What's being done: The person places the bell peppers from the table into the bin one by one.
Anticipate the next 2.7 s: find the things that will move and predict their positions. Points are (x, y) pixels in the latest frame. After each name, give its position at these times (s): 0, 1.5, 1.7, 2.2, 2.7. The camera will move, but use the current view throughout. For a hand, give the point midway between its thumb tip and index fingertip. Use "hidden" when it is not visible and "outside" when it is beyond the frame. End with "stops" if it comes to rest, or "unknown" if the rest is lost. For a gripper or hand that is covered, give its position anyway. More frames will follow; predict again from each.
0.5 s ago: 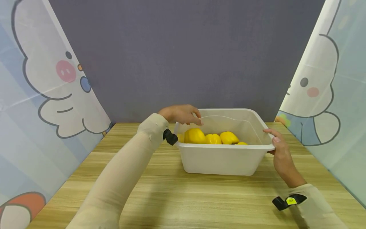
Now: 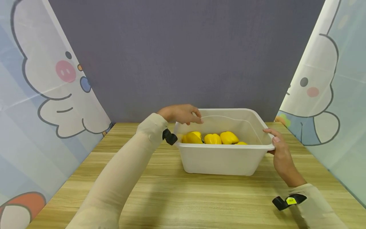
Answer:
left hand: (203, 121) (181, 115) (176, 118) (166, 126) (162, 132)

